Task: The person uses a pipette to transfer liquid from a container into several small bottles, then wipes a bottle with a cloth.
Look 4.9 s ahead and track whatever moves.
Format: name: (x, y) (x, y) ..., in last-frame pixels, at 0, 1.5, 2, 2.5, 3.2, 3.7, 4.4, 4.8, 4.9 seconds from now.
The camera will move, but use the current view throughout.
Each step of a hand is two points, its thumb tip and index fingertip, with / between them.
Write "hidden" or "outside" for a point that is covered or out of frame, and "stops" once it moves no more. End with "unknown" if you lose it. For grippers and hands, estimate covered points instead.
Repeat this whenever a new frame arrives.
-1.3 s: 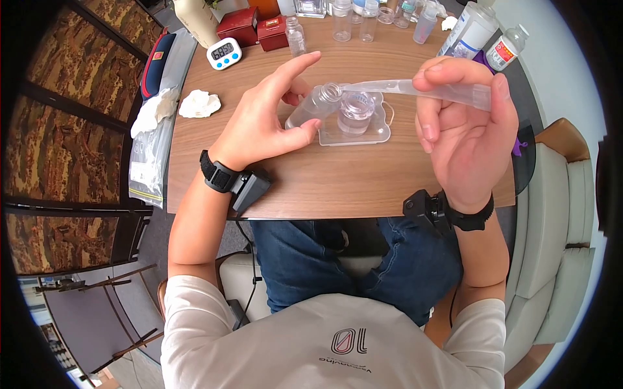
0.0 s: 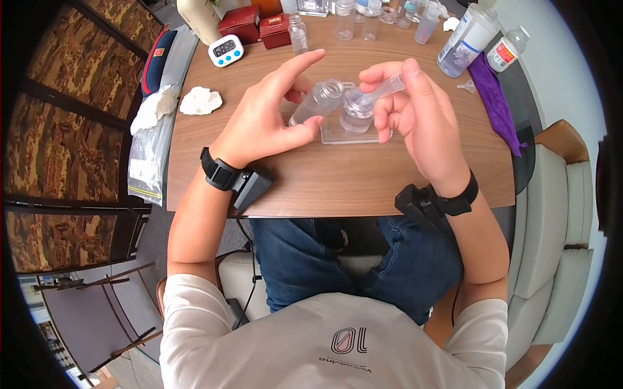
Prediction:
clear plastic pipette: (378, 93) (431, 89) (425, 87) (425, 87) (378, 95) stops
small clear plastic bottle: (316, 104) (319, 105) (319, 105) (319, 105) (318, 102) (296, 78) (295, 78) (308, 99) (313, 104)
left hand: (314, 120)/(317, 53) (317, 122)/(320, 55) (318, 123)/(321, 56) (318, 122)/(321, 55) (316, 120)/(315, 49) (298, 89)/(255, 21) (296, 87)/(255, 22) (309, 115)/(306, 40) (311, 119)/(316, 47)
right hand: (412, 59)/(366, 80) (523, 99)/(466, 84) (513, 92)/(450, 80) (512, 92)/(449, 78) (408, 61)/(364, 83) (408, 60)/(363, 83) (404, 62)/(361, 84) (399, 68)/(361, 84) (400, 67)/(363, 84)

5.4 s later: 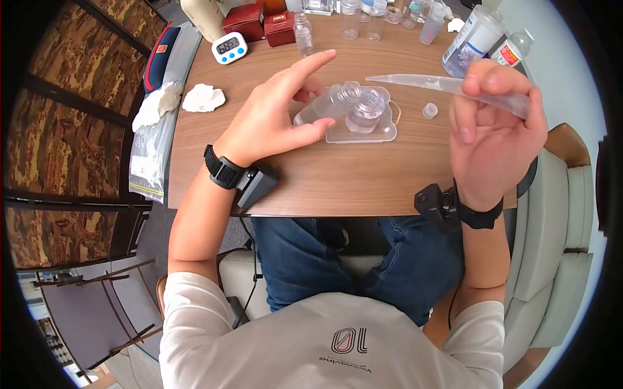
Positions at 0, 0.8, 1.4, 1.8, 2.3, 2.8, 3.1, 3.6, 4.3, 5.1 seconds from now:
clear plastic pipette: (450, 86) (436, 91) (435, 91) (443, 98) (367, 91) (372, 92) (383, 93) (461, 90) (432, 90) (392, 84)
small clear plastic bottle: (327, 106) (327, 106) (327, 105) (316, 98) (294, 102) (305, 100) (318, 106) (326, 113) (328, 114) (322, 111)
right hand: (537, 92)/(487, 84) (527, 93)/(458, 86) (526, 93)/(457, 89) (518, 88)/(459, 90) (387, 50)/(354, 76) (397, 56)/(366, 83) (416, 65)/(381, 90) (534, 75)/(497, 91) (547, 91)/(470, 107) (448, 67)/(401, 88)

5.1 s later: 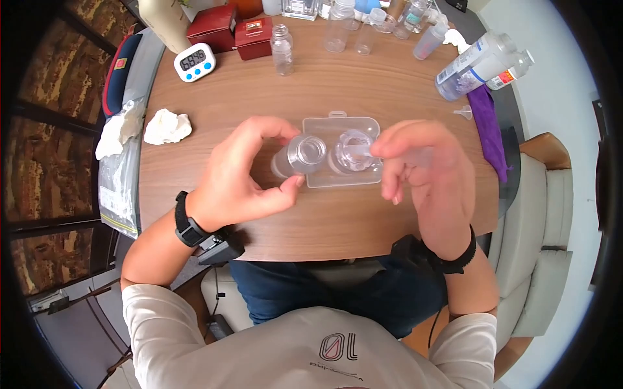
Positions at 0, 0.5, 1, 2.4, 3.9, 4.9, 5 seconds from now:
clear plastic pipette: (389, 153) (373, 154) (377, 154) (431, 185) (380, 155) (463, 176) (432, 180)
small clear plastic bottle: (299, 158) (288, 154) (290, 153) hidden (285, 152) (298, 162) (298, 162)
left hand: (290, 177)/(290, 134) (277, 174)/(279, 130) (286, 179)/(281, 127) unknown
right hand: (462, 145)/(398, 153) (419, 137)/(371, 152) (426, 134)/(372, 150) (554, 217)/(467, 215) (435, 131)/(374, 150) (565, 184)/(515, 215) (553, 189)/(485, 221)

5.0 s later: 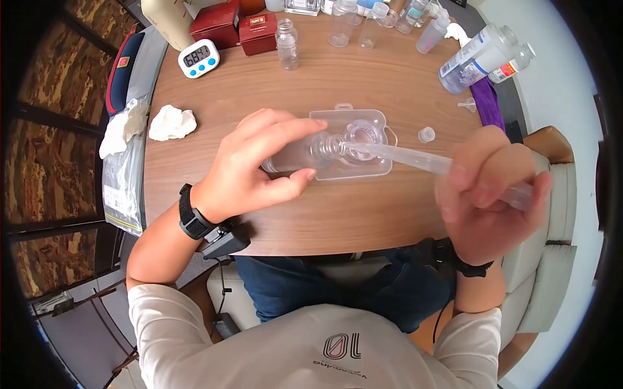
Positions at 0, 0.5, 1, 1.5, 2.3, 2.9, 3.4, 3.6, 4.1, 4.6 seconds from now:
clear plastic pipette: (438, 164) (434, 165) (436, 165) (405, 146) (388, 143) (455, 164) (438, 163) (438, 163) (418, 144) (393, 140)
small clear plastic bottle: (304, 153) (304, 152) (300, 147) (297, 141) (295, 141) (307, 151) (306, 152) (306, 151) (302, 144) (296, 142)
right hand: (556, 171)/(492, 205) (554, 179)/(473, 202) (554, 179)/(473, 202) (483, 138)/(410, 157) (438, 116)/(380, 142) (565, 175)/(510, 200) (562, 185)/(472, 199) (565, 191)/(472, 198) (504, 135)/(426, 154) (441, 118)/(381, 136)

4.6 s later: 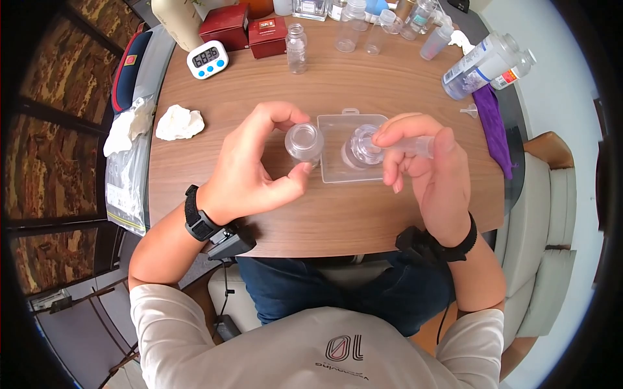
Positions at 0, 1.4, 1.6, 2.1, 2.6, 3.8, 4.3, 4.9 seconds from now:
clear plastic pipette: (397, 145) (452, 161) (450, 164) (449, 166) hidden (402, 144) (398, 141) (474, 144)
small clear plastic bottle: (304, 145) (320, 150) (320, 150) (320, 150) (321, 150) (309, 146) (307, 148) (315, 148)
left hand: (293, 163)/(297, 118) (315, 171)/(320, 127) (316, 172)/(321, 128) unknown
right hand: (443, 124)/(386, 141) (554, 175)/(503, 192) (556, 178)/(496, 193) (562, 196)/(489, 198) unknown

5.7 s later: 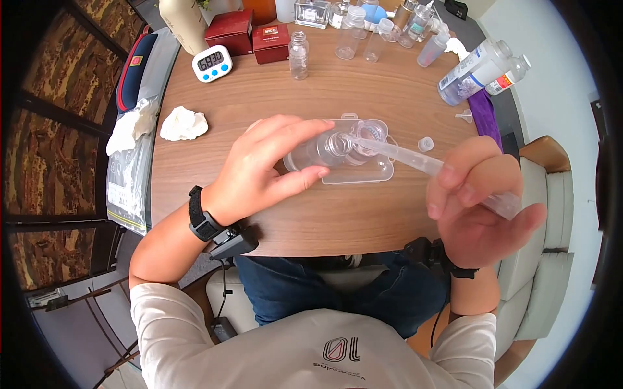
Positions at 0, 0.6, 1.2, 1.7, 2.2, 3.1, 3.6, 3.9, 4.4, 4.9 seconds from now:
clear plastic pipette: (437, 168) (439, 169) (390, 133) (391, 134) (450, 136) (437, 165) (433, 162) (433, 163) (452, 153) (392, 136)
small clear plastic bottle: (318, 152) (319, 152) (308, 146) (308, 145) (311, 150) (314, 150) (315, 150) (315, 150) (314, 147) (303, 143)
left hand: (320, 174)/(326, 126) (319, 173)/(325, 127) (306, 168)/(303, 121) (303, 166)/(301, 121) (309, 167)/(318, 125) (315, 168)/(326, 123) unknown
right hand: (552, 206)/(468, 201) (557, 219)/(474, 202) (433, 109)/(387, 132) (439, 110)/(387, 130) (518, 127)/(473, 142) (544, 186)/(478, 199) (544, 183)/(468, 194) (545, 186)/(467, 196) (544, 171)/(476, 172) (442, 115)/(385, 130)

